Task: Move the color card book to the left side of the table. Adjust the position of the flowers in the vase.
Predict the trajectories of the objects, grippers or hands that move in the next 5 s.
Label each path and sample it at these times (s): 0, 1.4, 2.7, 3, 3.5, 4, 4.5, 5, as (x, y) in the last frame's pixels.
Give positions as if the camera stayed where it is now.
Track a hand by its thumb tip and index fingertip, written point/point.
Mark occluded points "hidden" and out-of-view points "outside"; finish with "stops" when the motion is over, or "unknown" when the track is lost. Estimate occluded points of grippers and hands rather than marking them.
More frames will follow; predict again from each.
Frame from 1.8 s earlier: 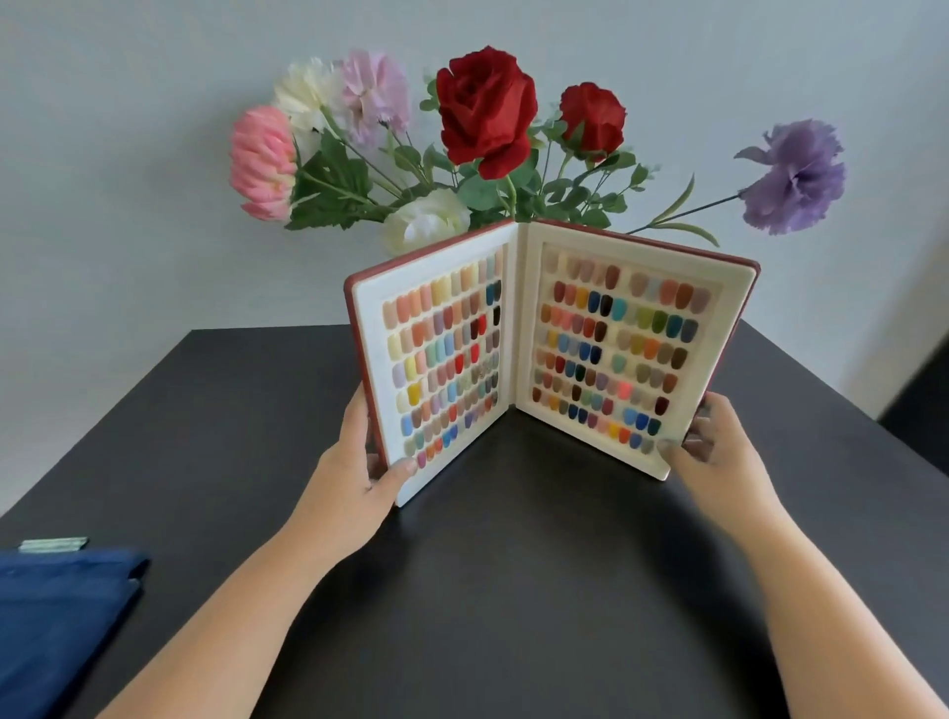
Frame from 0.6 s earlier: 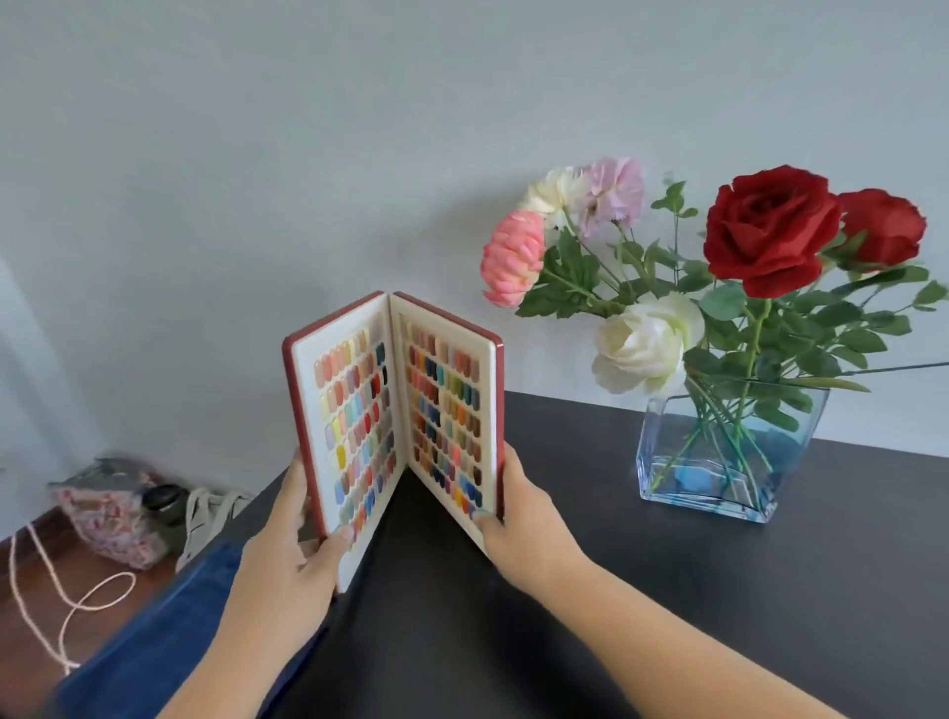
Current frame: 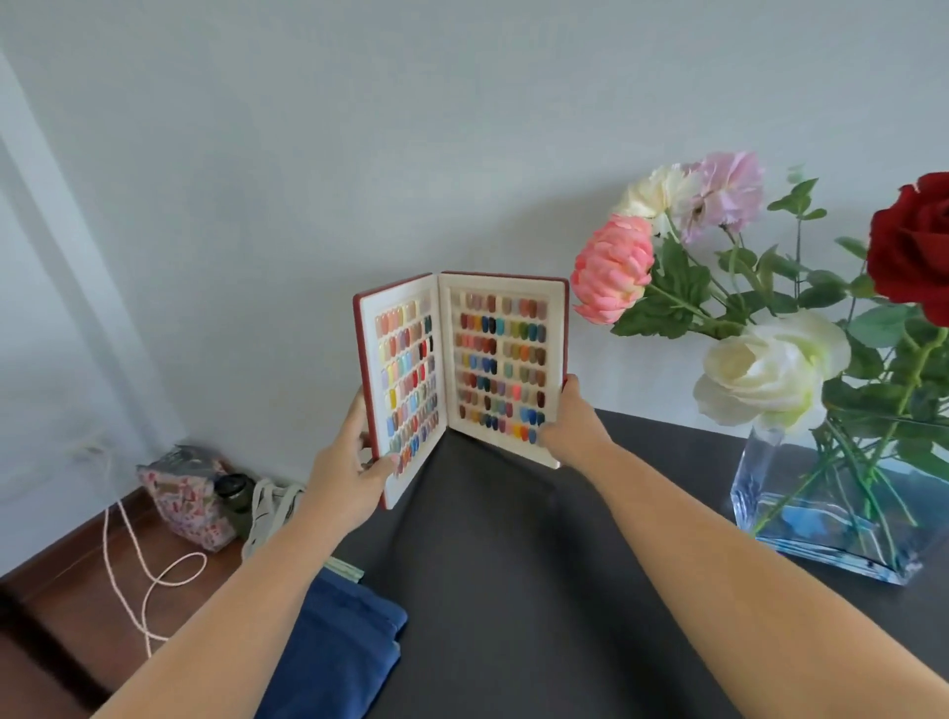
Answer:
nail color card book: (448, 371) (559, 352) (668, 373) stops
white rose: (771, 371) (771, 371) (771, 371) (771, 371) (799, 355) (815, 310) (874, 265) (862, 310)
left hand: (400, 453)/(371, 371) (466, 402)/(452, 356) (825, 517)/(826, 485) (817, 434)/(779, 411) (839, 395)/(767, 355) (820, 354)/(784, 306) (854, 325)/(846, 283) (856, 364)/(875, 334)
right hand: (536, 434)/(549, 386) (654, 442)/(671, 408) outside outside outside outside outside outside

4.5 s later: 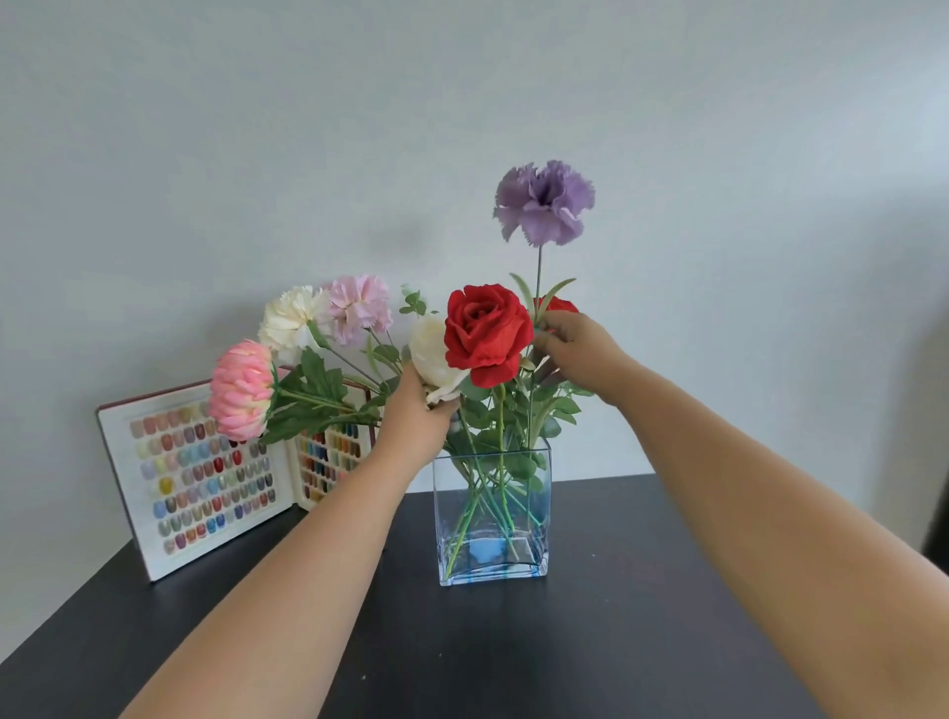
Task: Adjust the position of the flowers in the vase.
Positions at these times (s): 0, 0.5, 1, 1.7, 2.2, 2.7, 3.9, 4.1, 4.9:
purple carnation: (544, 203) (518, 265) (541, 264) stops
large red rose: (488, 334) (488, 334) (488, 334) (555, 215) (526, 298) (563, 321) stops
white rose: (436, 353) (432, 386) (426, 394) (454, 297) (453, 377) (507, 417) stops
pink chrysanthemum: (242, 390) (242, 390) (242, 390) (242, 390) (242, 390) (242, 390) (333, 196) (362, 241) (364, 277)
light pink carnation: (354, 307) (354, 307) (354, 307) (354, 307) (354, 307) (354, 307) (354, 307) (354, 307) (329, 329)
left hand: (451, 393)/(441, 364) (459, 421)/(459, 398) (459, 427)/(453, 400) (463, 344)/(450, 312) (465, 414)/(452, 384) (395, 449)/(383, 445) (415, 338)/(395, 309) (421, 384)/(408, 381) (402, 406)/(393, 400)
right hand: (532, 336)/(527, 348) (520, 391)/(520, 400) (498, 417)/(512, 387) (533, 315)/(527, 320) (520, 380)/(520, 392) (519, 415)/(541, 384) (529, 461)/(549, 428) (529, 461)/(547, 429) (529, 447)/(546, 417)

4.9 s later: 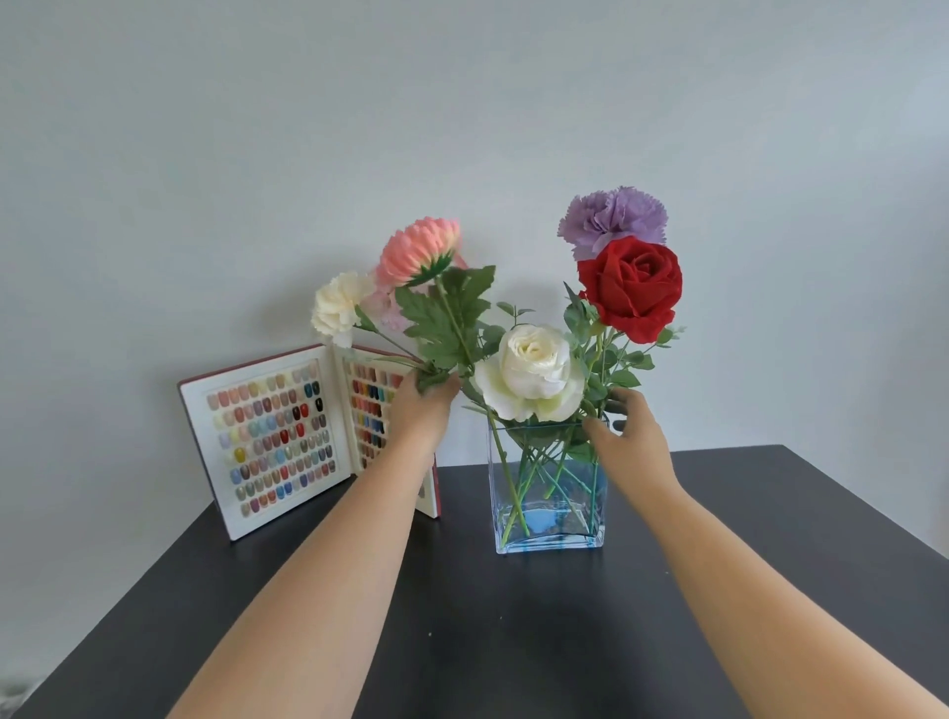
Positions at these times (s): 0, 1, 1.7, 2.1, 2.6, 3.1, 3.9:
purple carnation: (612, 218) (588, 233) (612, 226) (608, 227) (614, 227) (621, 247) (608, 265)
large red rose: (632, 288) (678, 318) (708, 337) (708, 337) (701, 326) (690, 321) (689, 309)
small red rose: hidden (602, 289) (609, 294) (588, 285) (582, 277) (609, 273) (658, 265)
pink chrysanthemum: (418, 251) (459, 242) (396, 288) (404, 282) (400, 279) (446, 249) (368, 337)
cream carnation: (342, 305) (447, 211) (402, 248) (424, 236) (426, 231) (452, 210) (371, 285)
light pink carnation: (385, 304) (406, 270) hidden hidden (462, 250) (442, 270) (410, 302)
left hand: (458, 379)/(447, 373) (475, 372)/(483, 384) (484, 393)/(475, 390) (493, 385)/(479, 383) (467, 407)/(458, 416) (472, 387)/(487, 400) (599, 454)/(463, 411)
right hand: (587, 418)/(604, 389) (596, 407)/(593, 407) (625, 411)/(607, 392) (591, 381)/(581, 373) (586, 375)/(582, 384) (613, 359)/(611, 347) (590, 372)/(578, 367)

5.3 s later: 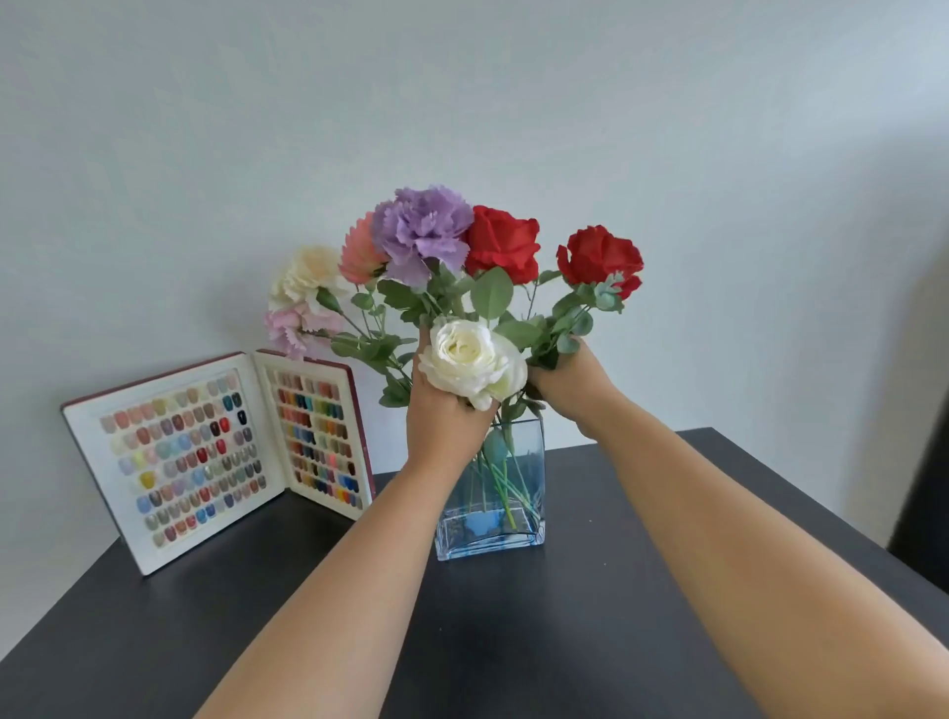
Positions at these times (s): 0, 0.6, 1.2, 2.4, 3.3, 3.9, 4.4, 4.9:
purple carnation: (423, 233) (359, 215) (381, 236) (384, 261) (382, 215) (378, 250) (338, 279) (371, 262)
large red rose: (501, 245) (435, 226) (458, 246) (471, 275) (454, 225) (442, 260) (408, 296) (436, 276)
small red rose: (599, 261) (623, 192) (535, 217) (507, 245) (533, 231) (526, 246) (506, 246) (506, 246)
white rose: (470, 360) (450, 327) (449, 361) (413, 403) (381, 347) (384, 378) (353, 414) (384, 348)
pink chrysanthemum: (363, 249) hidden hidden (437, 230) (456, 188) (459, 231) (434, 236) (434, 236)
cream carnation: (305, 277) (314, 271) (335, 272) (322, 274) hidden hidden (370, 237) (357, 251)
light pink carnation: (297, 326) (298, 314) (311, 277) (304, 285) hidden hidden (305, 274) (316, 276)
left hand: (495, 381)/(463, 365) (449, 369)/(433, 326) (449, 384)/(446, 367) (441, 436)/(440, 415) (456, 335)/(417, 329) (461, 367)/(424, 372) (446, 438)/(418, 420) (445, 395)/(451, 402)
right hand: (524, 371)/(519, 359) (563, 330)/(555, 314) (521, 358)/(508, 339) (518, 414)/(546, 357) (461, 374)/(481, 357) (478, 391)/(513, 413) (523, 421)/(546, 387) (422, 410)/(446, 345)

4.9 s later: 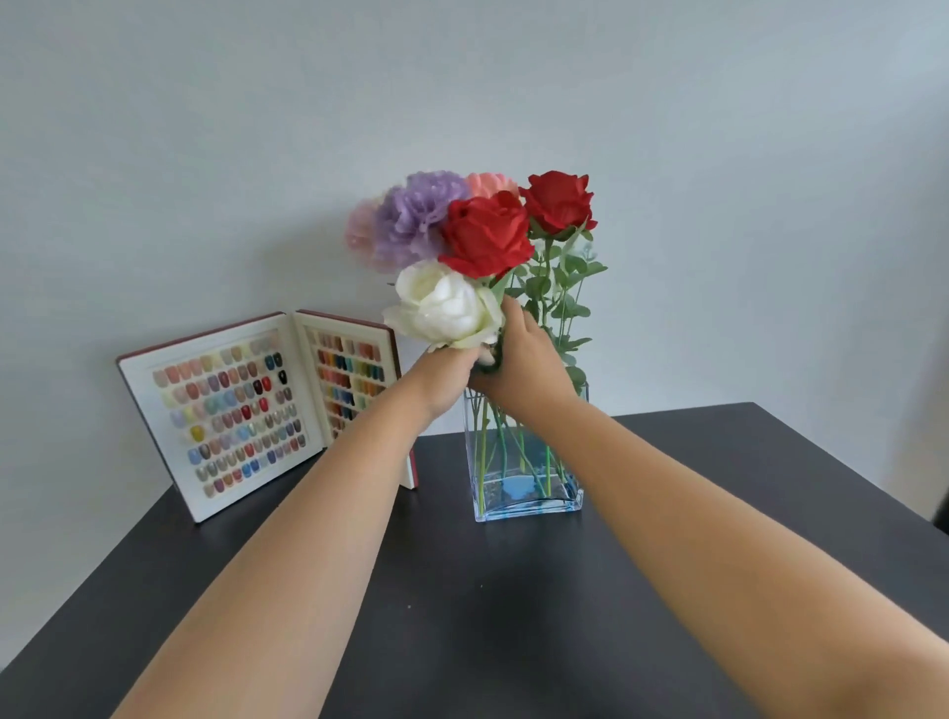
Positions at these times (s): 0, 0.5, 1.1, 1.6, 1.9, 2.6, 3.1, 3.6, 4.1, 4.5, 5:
purple carnation: (420, 218) (534, 184) (542, 183) (578, 175) (601, 173) (655, 177) (647, 174) (617, 186) (647, 194) stops
large red rose: (486, 234) (623, 220) (603, 225) (625, 228) (639, 234) (673, 250) (666, 243) (654, 250) (673, 262) stops
white rose: (442, 304) (568, 290) (536, 315) (539, 294) (546, 291) (574, 288) (564, 286) (576, 306) (586, 300) (585, 304) (585, 311)
pink chrysanthemum: (491, 185) (485, 209) (499, 208) (511, 207) (517, 206) (555, 203) (550, 205) (500, 208) (528, 208) stops
cream carnation: (403, 207) (389, 221) (470, 181) (494, 172) (523, 164) (579, 163) (572, 159) (523, 170) (565, 181) stops
light pink carnation: (366, 231) (357, 255) (422, 186) (437, 181) (444, 186) (349, 197) (380, 146) (408, 194) (374, 221) (393, 213) (368, 234)
left hand: (492, 357)/(498, 365) (458, 361)/(464, 359) (496, 340)/(504, 337) (511, 350)/(522, 343) (522, 358)/(505, 334) (475, 327)/(465, 332) (465, 292)/(451, 297) (518, 367)/(488, 305) (504, 357)/(479, 319) (484, 365)/(487, 305) (485, 377)/(483, 371)
right hand: (467, 373)/(492, 307) (548, 339)/(558, 336) (539, 358)/(543, 337) (534, 317)/(553, 304) (539, 318)/(560, 304) (552, 325)/(572, 311) (545, 321)/(570, 303) (532, 331)/(541, 321) (542, 338)/(554, 325) (539, 333)/(552, 317) (547, 336)/(565, 316)

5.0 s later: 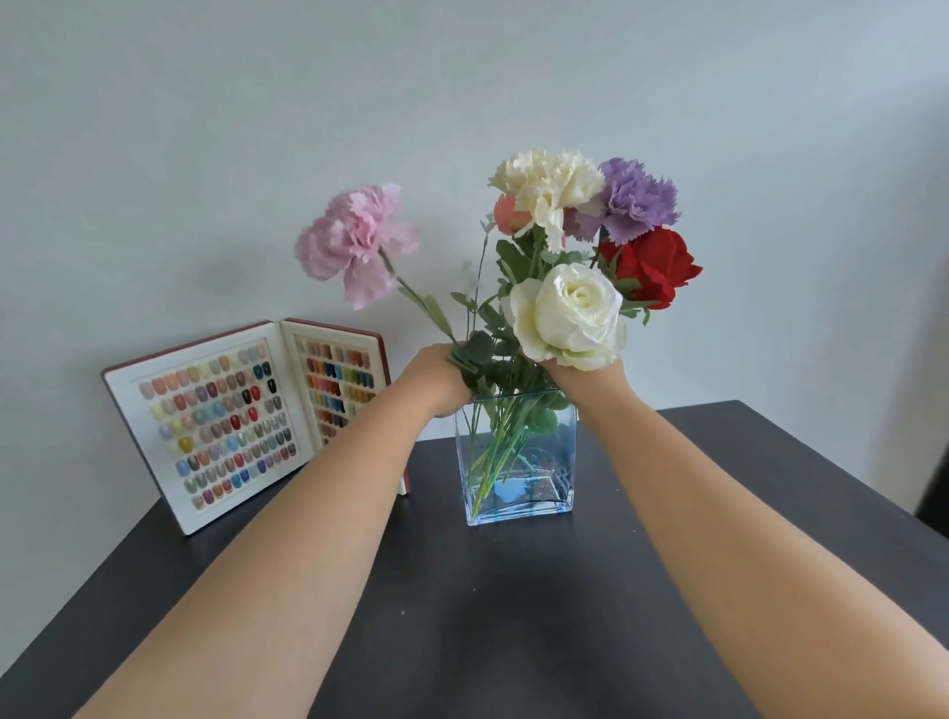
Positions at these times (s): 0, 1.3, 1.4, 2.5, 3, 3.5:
purple carnation: (627, 200) (612, 190) (573, 181) (480, 208) (441, 222) (423, 231)
large red rose: (652, 267) (620, 253) (595, 245) (558, 233) (521, 234) (502, 239)
white rose: (569, 314) (544, 315) (506, 309) (438, 377) (412, 363) (411, 389)
pink chrysanthemum: (512, 213) (493, 211) (456, 214) (384, 274) (390, 251) (369, 256)
cream carnation: (546, 187) (543, 191) (495, 181) (338, 274) (351, 243) (330, 284)
light pink carnation: (353, 242) (382, 229) (401, 222) (313, 348) (343, 295) (315, 336)
left hand: (473, 382)/(471, 375) (447, 301)/(417, 259) (468, 305)/(452, 274) (500, 396)/(472, 365) (470, 369)/(469, 381) (447, 418)/(437, 388)
right hand: (533, 340)/(550, 319) (530, 356)/(540, 347) (517, 352)/(525, 310) (555, 357)/(560, 326) (518, 367)/(512, 361) (568, 415)/(573, 366)

